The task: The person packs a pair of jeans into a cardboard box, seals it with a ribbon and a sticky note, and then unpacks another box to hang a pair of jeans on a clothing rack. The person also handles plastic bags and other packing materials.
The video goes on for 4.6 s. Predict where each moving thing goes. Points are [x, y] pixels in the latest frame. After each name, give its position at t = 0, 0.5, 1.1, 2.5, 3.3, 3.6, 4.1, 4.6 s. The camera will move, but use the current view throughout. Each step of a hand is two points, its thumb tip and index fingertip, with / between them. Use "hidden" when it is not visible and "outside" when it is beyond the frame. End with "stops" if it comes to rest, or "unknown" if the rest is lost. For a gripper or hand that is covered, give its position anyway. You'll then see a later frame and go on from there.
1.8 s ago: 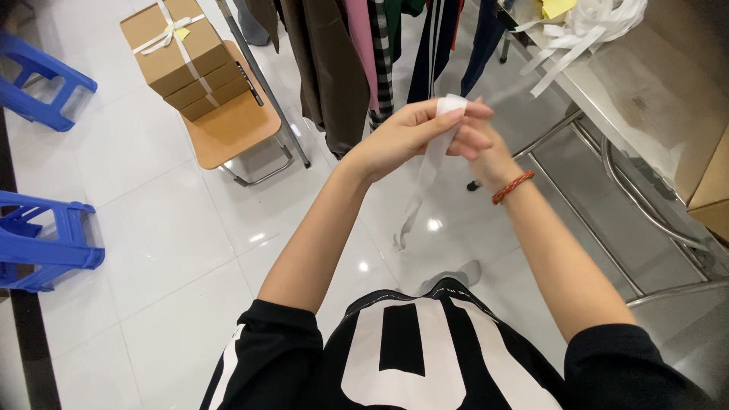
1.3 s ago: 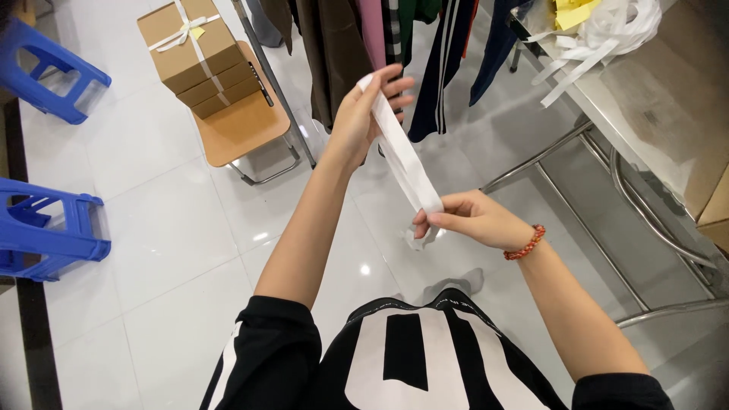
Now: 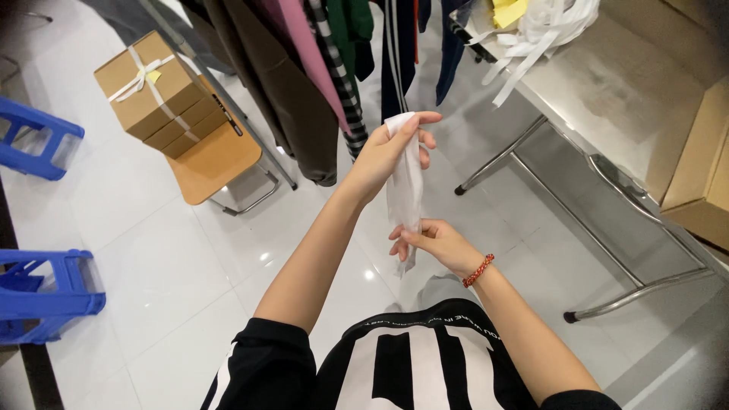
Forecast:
white ribbon: [406, 182] [507, 102] [558, 12] [549, 19] stops
cardboard box with hinged lid: [702, 165] [702, 165] [702, 165] outside outside outside outside [699, 119]
clear plastic zip bag: hidden hidden hidden hidden hidden hidden [717, 114] [702, 116]
blue jeans: hidden hidden hidden hidden hidden hidden outside [712, 103]
left hand: [415, 117]/[437, 117] [513, 72]/[504, 82] outside [705, 176]/[691, 146] [630, 93]/[653, 82] [614, 95]/[631, 82] [582, 88]/[589, 76] [606, 107]/[644, 78]
right hand: [401, 231]/[389, 236] [521, 145]/[509, 151] [545, 45]/[539, 48] outside [696, 244]/[684, 237] outside outside [721, 173]/outside

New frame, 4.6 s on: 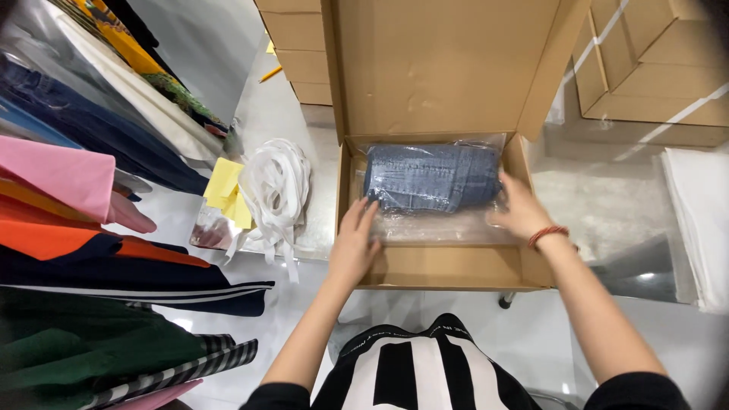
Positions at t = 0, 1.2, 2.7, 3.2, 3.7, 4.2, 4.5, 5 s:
clear plastic zip bag: [435, 194] [445, 172] [415, 281] [425, 286] [456, 283] [457, 296] [455, 292] [461, 324]
blue jeans: [433, 178] [442, 169] [432, 205] stops
left hand: [372, 240]/[376, 203] [377, 169]/[372, 175] outside [521, 385]/[520, 409] [364, 360]/[364, 385] [404, 405]/[379, 356] [391, 376]/[371, 344] [410, 344]/[409, 309]
right hand: [482, 220]/[498, 174] [531, 163]/[543, 146] [491, 377]/[487, 407] [525, 379]/[517, 403] [591, 328]/[597, 354] [601, 341]/[609, 370] [602, 341]/[597, 363] [495, 404]/[483, 399]

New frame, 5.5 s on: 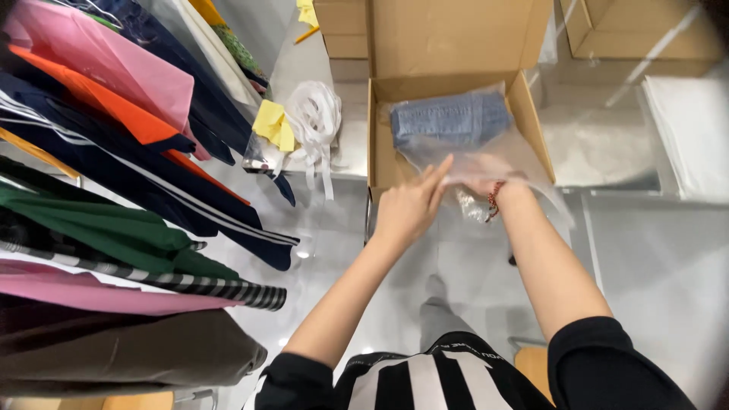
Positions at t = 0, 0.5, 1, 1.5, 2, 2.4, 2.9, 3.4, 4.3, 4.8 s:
clear plastic zip bag: [473, 154] [483, 180] [479, 195] [482, 180] [497, 169] [491, 154] [430, 140] [413, 129] [450, 123] [442, 122]
blue jeans: [450, 121] [450, 128] [449, 119] [455, 87] [463, 79] [472, 82] [502, 161] [593, 161] [583, 221] [531, 288]
left hand: [445, 185]/[455, 160] [433, 146]/[434, 137] [411, 125]/[411, 122] [385, 119]/[371, 120] [380, 94]/[383, 98] [360, 87]/[367, 90] [303, 50]/[315, 50] [291, 99]/[303, 92] [450, 215]/[457, 178] [536, 287]/[492, 248]
right hand: [460, 158]/[471, 152] [467, 132]/[473, 138] [467, 113]/[462, 135] [476, 86]/[464, 95] [496, 78]/[474, 87] [502, 84]/[482, 91] [509, 158]/[493, 152] [596, 154]/[585, 145] [596, 192]/[608, 189] [576, 257]/[553, 260]

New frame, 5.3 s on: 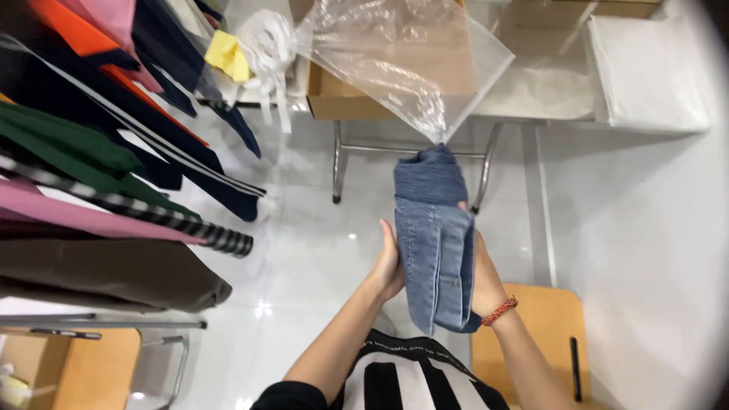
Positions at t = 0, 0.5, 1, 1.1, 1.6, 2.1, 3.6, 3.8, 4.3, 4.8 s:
blue jeans: [435, 239] [501, 300] [511, 300] [510, 303] [491, 305] [501, 317] [488, 328] [463, 303] [440, 269] [367, 225]
left hand: [384, 217]/[427, 222] [433, 251]/[444, 240] [483, 289]/[493, 276] [477, 293]/[489, 280] [453, 279]/[467, 285] [500, 297]/[475, 291] [498, 310]/[466, 279] [483, 266]/[467, 258] [456, 254]/[440, 232] [349, 203]/[338, 199]
right hand: [437, 253]/[445, 214] [501, 315]/[566, 260] [534, 300]/[530, 275] [536, 306]/[520, 277] [543, 300]/[515, 283] [547, 312]/[503, 296] [549, 296]/[499, 296] [526, 305]/[513, 267] [441, 299]/[450, 250] [385, 225]/[378, 188]

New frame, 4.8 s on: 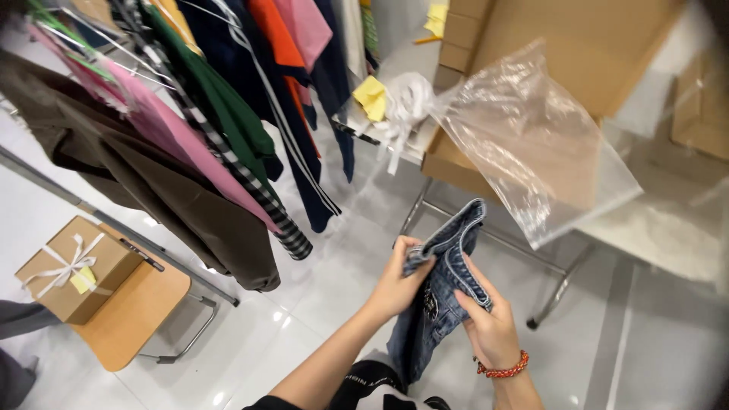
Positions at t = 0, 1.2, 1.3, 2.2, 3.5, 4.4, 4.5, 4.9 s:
blue jeans: [439, 285] [292, 82] [287, 69] [288, 63] [316, 182] [333, 179] [340, 189] [337, 171]
silver wire hanger: hidden outside outside outside [417, 155] [403, 154] [392, 145] [343, 101]
left hand: [432, 258]/[422, 251] [234, 51]/[222, 58] [233, 42]/[223, 52] [236, 42]/[226, 47] [292, 117]/[275, 118] [339, 124]/[307, 112] [342, 128]/[314, 126] [303, 112]/[281, 124]
right hand: [456, 293]/[461, 257] outside outside outside [427, 169]/[416, 168] [402, 165]/[386, 159] [396, 161]/[382, 161] [424, 262]/[421, 221]

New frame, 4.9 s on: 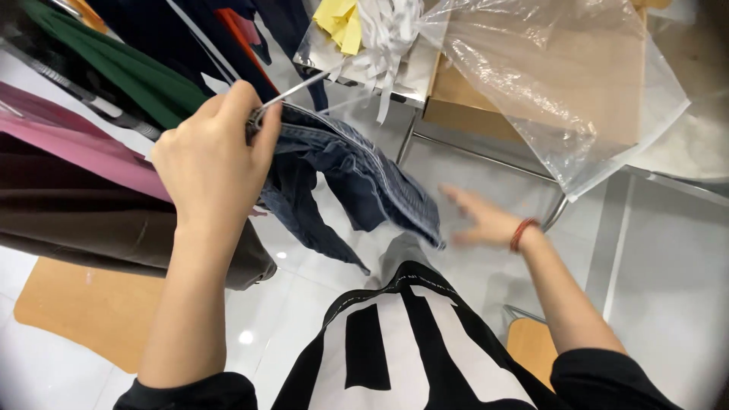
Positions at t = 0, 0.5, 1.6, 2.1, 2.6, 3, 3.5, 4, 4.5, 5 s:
blue jeans: [342, 177] [312, 180] [294, 223] [294, 221] [295, 229] [297, 231] [325, 215] [354, 184] [347, 109] [317, 62]
silver wire hanger: [336, 77] [323, 61] [272, 126] [276, 158] [299, 157] [294, 160] [300, 152] [359, 110] [330, 34] outside
left hand: [271, 97]/[242, 125] [213, 141]/[186, 175] [164, 227]/[156, 253] [164, 233]/[150, 260] [170, 224]/[154, 228] [190, 194]/[177, 198] [211, 169]/[204, 176] [263, 69]/[248, 44] outside outside
right hand: [453, 240]/[440, 188] [432, 156]/[451, 133] [428, 116]/[428, 81] [432, 95]/[419, 92] [420, 130]/[417, 129] [392, 152]/[386, 161] [382, 155]/[377, 170] [378, 115]/[360, 113] [354, 62]/[336, 68] [344, 31]/[327, 37]

